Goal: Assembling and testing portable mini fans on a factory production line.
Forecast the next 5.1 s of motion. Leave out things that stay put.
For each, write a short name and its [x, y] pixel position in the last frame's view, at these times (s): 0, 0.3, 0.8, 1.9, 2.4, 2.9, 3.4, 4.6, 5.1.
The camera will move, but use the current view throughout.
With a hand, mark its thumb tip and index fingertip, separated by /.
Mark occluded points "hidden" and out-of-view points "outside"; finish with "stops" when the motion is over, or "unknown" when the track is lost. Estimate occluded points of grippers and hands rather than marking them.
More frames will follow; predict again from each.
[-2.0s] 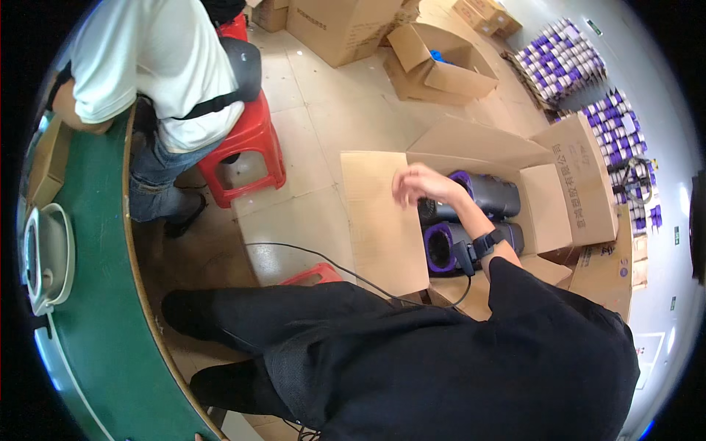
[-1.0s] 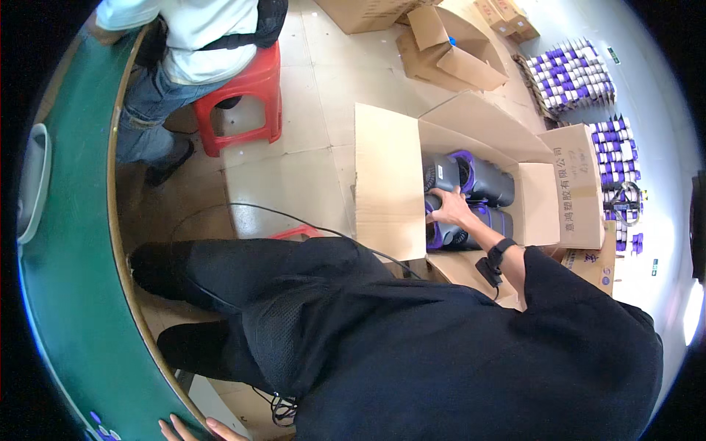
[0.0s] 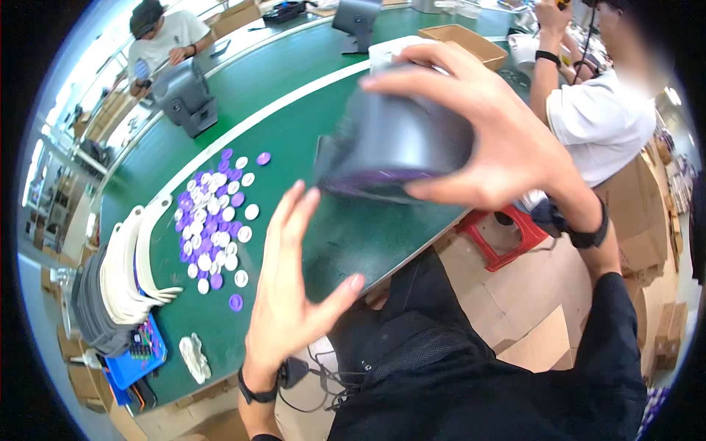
gray mini fan with purple rim: [397, 143] [332, 151] [342, 143] [337, 157] [337, 123] [105, 145] [126, 175] [127, 156] [127, 156]
left hand: [355, 276]/[314, 195] [315, 187]/[260, 134] [315, 171]/[270, 118] [311, 204]/[268, 129] [302, 187]/[315, 70] [107, 121]/[86, 126] [117, 163]/[97, 163] [271, 331]/[259, 303] [276, 317]/[259, 293]
right hand: [434, 172]/[381, 83] [271, 116]/[301, 80] [326, 88]/[322, 76] [396, 150]/[371, 149] [397, 171]/[375, 156] [415, 214]/[406, 197] [427, 214]/[414, 197] [412, 218]/[408, 209] [595, 278]/[589, 288]

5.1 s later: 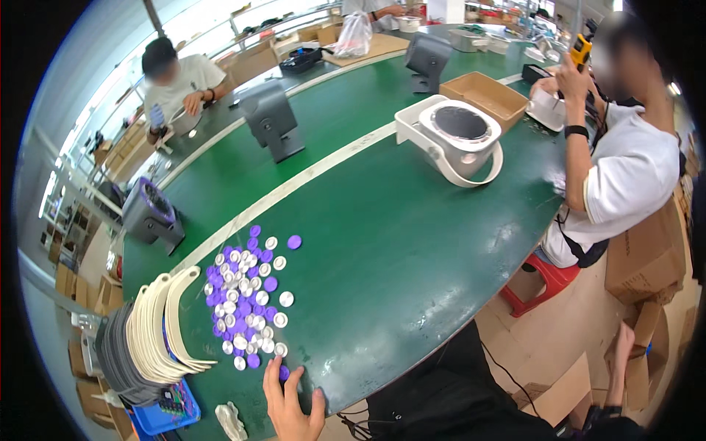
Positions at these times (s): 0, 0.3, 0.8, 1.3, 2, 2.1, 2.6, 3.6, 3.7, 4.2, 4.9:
gray mini fan with white label: hidden hidden [551, 434] [552, 429] [559, 426] [567, 425] [623, 385] [477, 320] [469, 317] [413, 234] [397, 224]
left hand: [315, 390]/[300, 370] [311, 385]/[295, 366] [310, 375]/[292, 354] [305, 375]/[289, 354] [306, 376]/[286, 355] [301, 366]/[283, 347] [303, 364]/[286, 347] [402, 363]/[353, 303] [391, 353]/[342, 288] [352, 277]/[341, 231] [367, 255]/[338, 180]
right hand: [616, 322]/[611, 332] [566, 380]/[562, 392] outside [544, 426]/[562, 440] [552, 422]/[570, 437] [560, 424]/[581, 431] [621, 409]/[654, 376] [518, 372]/[557, 283] [511, 371]/[536, 280] [419, 253]/[414, 184] [423, 274]/[450, 173]

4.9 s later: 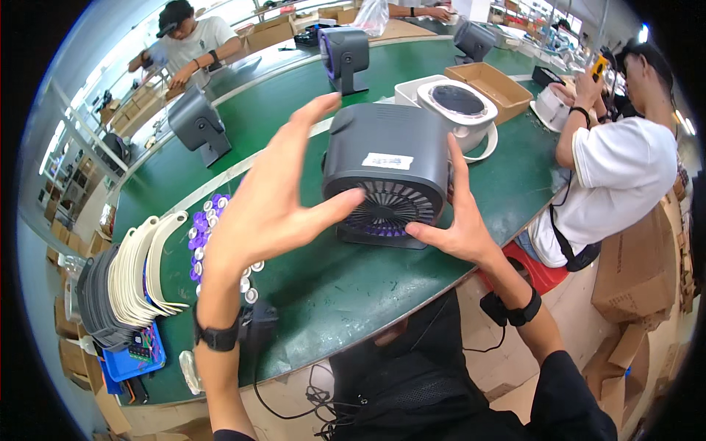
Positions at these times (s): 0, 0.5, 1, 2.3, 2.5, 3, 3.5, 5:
gray mini fan with white label: [386, 171] [418, 150] [404, 170] [368, 115] [375, 125] stops
left hand: [351, 192]/[333, 116] [364, 263]/[347, 254] [357, 292]/[371, 270] [238, 281]/[254, 214] [232, 282]/[247, 211] [265, 267]/[286, 223] [364, 294]/[379, 265] [367, 284]/[372, 254]
right hand: [408, 230]/[447, 136] [437, 228]/[476, 156] [427, 225]/[472, 151] [380, 178]/[419, 102] [385, 180]/[425, 111] [502, 298]/[489, 283] outside outside

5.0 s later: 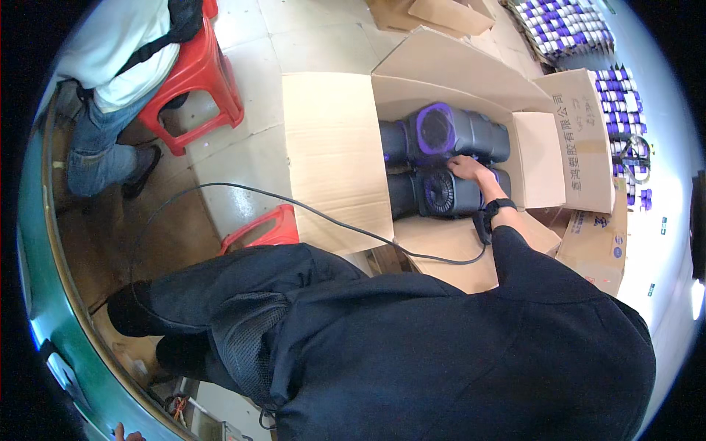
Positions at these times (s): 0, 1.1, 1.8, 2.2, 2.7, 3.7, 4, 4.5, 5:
gray mini fan with purple rim: [438, 132] [438, 132] [414, 126] [463, 92] hidden hidden hidden [141, 423] hidden
left hand: outside/[121, 426] outside/[121, 425] outside outside/[132, 437] unknown
right hand: [447, 165]/[446, 163] [465, 131]/[467, 143] [402, 122]/[427, 95] [479, 80]/[468, 28] unknown

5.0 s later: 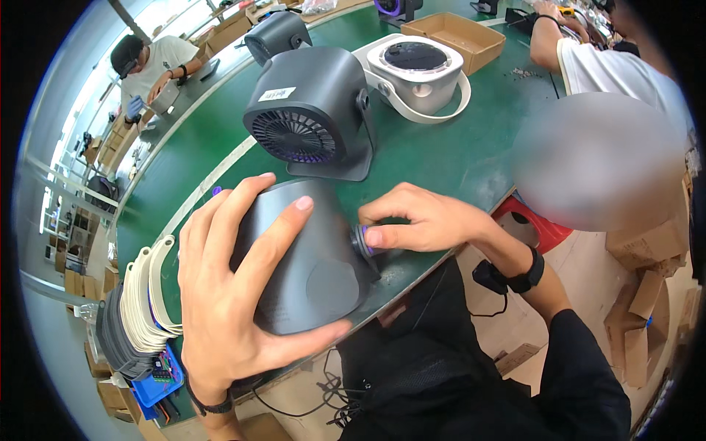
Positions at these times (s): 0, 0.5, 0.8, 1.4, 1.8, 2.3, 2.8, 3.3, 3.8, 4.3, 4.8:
gray mini fan with purple rim: [303, 256] [306, 255] [282, 263] stops
gray curved fan handle: [362, 234] [371, 205] [314, 185] [232, 85] [62, 187] [54, 263] [102, 323] [99, 321] hidden hidden hidden
purple round cap: [364, 239] [406, 199] [296, 225] [165, 230] hidden hidden hidden hidden hidden hidden hidden
left hand: [330, 323]/[300, 206] [333, 321]/[298, 203] [216, 297]/[199, 174] [150, 196]/[168, 199] [199, 217]/[156, 166] [62, 261]/[43, 268] [105, 330]/[99, 331] [100, 337]/[93, 333] [105, 321]/[97, 314] [103, 328]/[94, 320] [220, 354]/[170, 215]
right hand: [365, 251]/[381, 238] [389, 218]/[418, 224] [295, 255]/[316, 233] [191, 212]/[178, 203] [47, 167]/[90, 124] [281, 110]/[255, 104] [341, 156]/[330, 167] [344, 197]/[334, 150] [414, 378]/[467, 354] [397, 397]/[470, 368] [403, 304]/[448, 264]

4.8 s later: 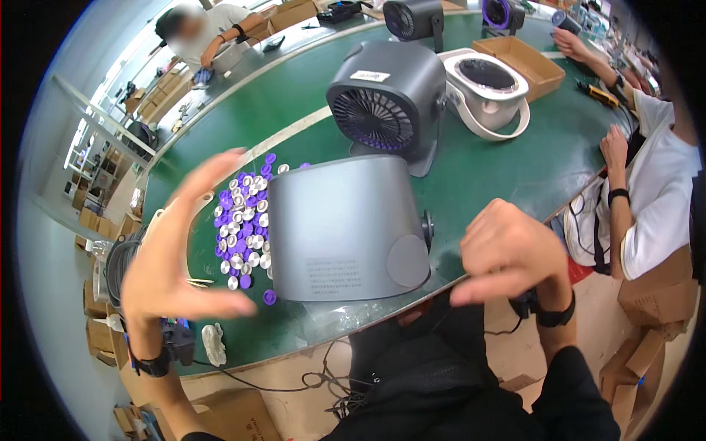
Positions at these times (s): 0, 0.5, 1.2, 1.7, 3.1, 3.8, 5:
gray mini fan with white label: [387, 105] [387, 105] [387, 105] [387, 105] [364, 98] [329, 50] [224, 115]
gray mini fan with purple rim: [349, 229] [293, 191] [165, 120] [204, 136] [197, 131] stops
left hand: [252, 316]/[234, 162] [261, 291]/[197, 140] [183, 130]/[166, 109] [221, 145]/[207, 112] [237, 323]/[252, 236] [313, 296]/[301, 285] [219, 340]/[194, 321]
right hand: [454, 298]/[498, 269] [452, 235]/[461, 250] [450, 236]/[457, 248] [462, 237]/[469, 248] [395, 110]/[380, 48] [343, 28]/[354, 45] [495, 218]/[486, 222]

